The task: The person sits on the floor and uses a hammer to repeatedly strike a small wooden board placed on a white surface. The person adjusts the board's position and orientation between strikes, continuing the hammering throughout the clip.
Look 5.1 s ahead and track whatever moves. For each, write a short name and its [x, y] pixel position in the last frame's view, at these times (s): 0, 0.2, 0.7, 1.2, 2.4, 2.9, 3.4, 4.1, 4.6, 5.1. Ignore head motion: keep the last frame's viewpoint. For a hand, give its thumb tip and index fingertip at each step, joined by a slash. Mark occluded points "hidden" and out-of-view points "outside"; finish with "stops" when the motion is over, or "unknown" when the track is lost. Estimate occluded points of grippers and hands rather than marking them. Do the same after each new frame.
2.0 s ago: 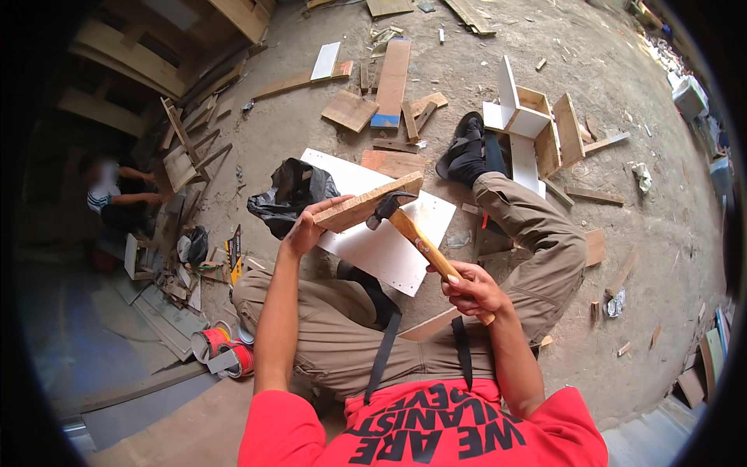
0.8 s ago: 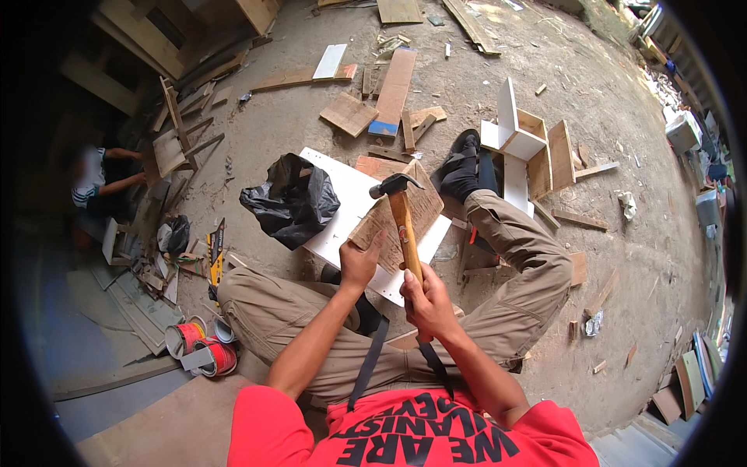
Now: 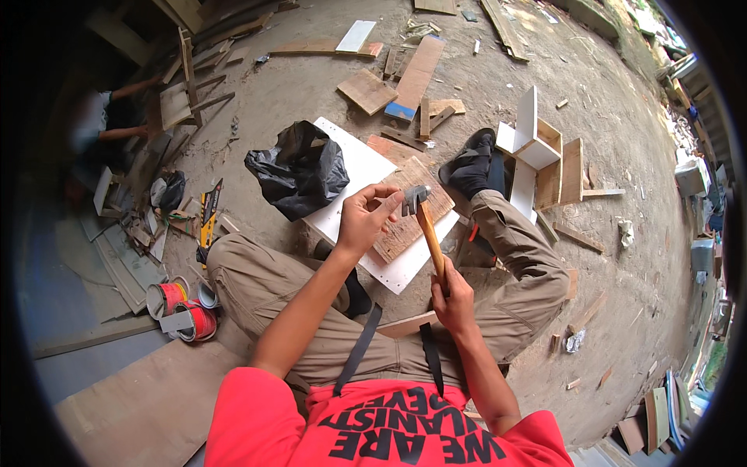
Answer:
claw hammer with wooden handle: [431, 238] [425, 236] [442, 230] [463, 230] [489, 233] [478, 233] [457, 234] [510, 177] [491, 206] [512, 194]
small brown wooden board: [406, 210] [406, 210] [406, 210] [406, 210] [411, 227] [381, 203] [403, 194] [410, 193] stops
small metal nail: hidden [393, 209] [359, 184] hidden hidden hidden hidden hidden hidden hidden
left hand: [400, 196]/[399, 194] [396, 199]/[395, 203] [358, 175]/[356, 182] [368, 187]/[351, 173] [433, 235]/[448, 203] [396, 176]/[365, 154] [402, 171]/[378, 147] [406, 175]/[388, 152] stops
right hand: [436, 279]/[446, 254] [434, 280]/[443, 254] [441, 272]/[452, 250] [451, 263]/[463, 250] [470, 259]/[481, 250] [460, 264]/[472, 252] [450, 269]/[458, 255] [501, 218]/[500, 208] [482, 240]/[482, 233] [487, 233]/[490, 221]

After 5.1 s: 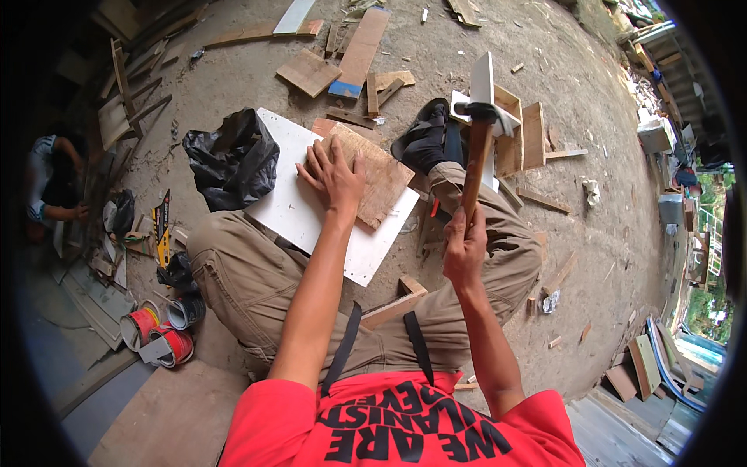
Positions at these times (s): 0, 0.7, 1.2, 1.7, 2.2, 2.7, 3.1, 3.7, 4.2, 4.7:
claw hammer with wooden handle: [475, 169] [455, 166] [420, 210] [485, 133] [465, 181] [420, 204] [427, 194] [388, 187] [391, 192] [402, 183]
small brown wooden board: [366, 175] [366, 173] [359, 173] [365, 171] [365, 171] [355, 181] [330, 161] [321, 168] [312, 168] [320, 172]
left hand: [360, 156]/[333, 137] [357, 155]/[331, 137] [355, 154]/[330, 137] [356, 154]/[331, 138] [357, 153]/[328, 137] [351, 161]/[306, 149] [339, 146]/[312, 124] [332, 151]/[318, 143] [317, 148]/[305, 140] [312, 149]/[303, 149]
right hand: [452, 214]/[453, 200] [447, 218]/[455, 200] [420, 252]/[427, 234] [459, 186]/[460, 172] [466, 196]/[457, 200] [413, 230]/[416, 225] [421, 230]/[425, 218] [398, 225]/[400, 212] [404, 234]/[405, 221] [408, 231]/[407, 221]

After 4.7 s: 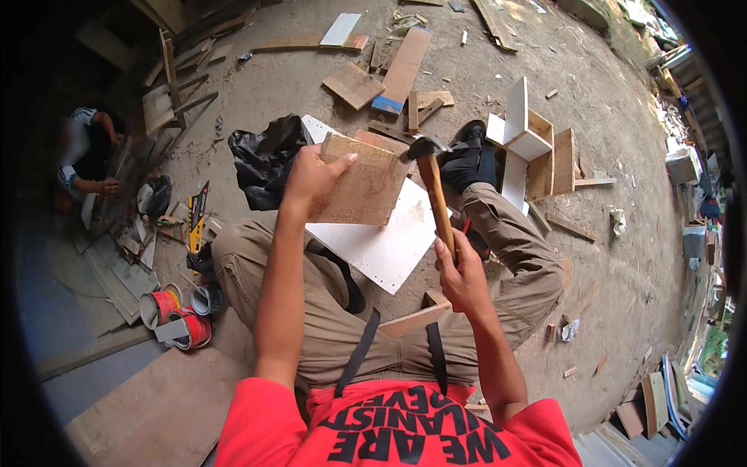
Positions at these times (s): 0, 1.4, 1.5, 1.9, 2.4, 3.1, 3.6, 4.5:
claw hammer with wooden handle: [437, 198] [453, 209] [465, 197] [452, 225] [464, 234] [478, 185] [444, 197] [457, 190]
small brown wooden board: [361, 181] [389, 194] [393, 193] [374, 199] [403, 199] [406, 204] [403, 202] [412, 206]
left hand: [355, 158]/[346, 158] [381, 202]/[376, 192] [385, 204]/[378, 193] [358, 187]/[357, 181] [392, 183]/[375, 158] [396, 192]/[383, 166] [398, 189]/[384, 165] [405, 192]/[390, 169]
right hand: [439, 243]/[439, 235] [449, 263]/[459, 236] [451, 262]/[463, 234] [442, 271]/[450, 253] [451, 271]/[458, 261] [464, 234]/[469, 222] [448, 234]/[454, 229] [464, 228]/[471, 222]

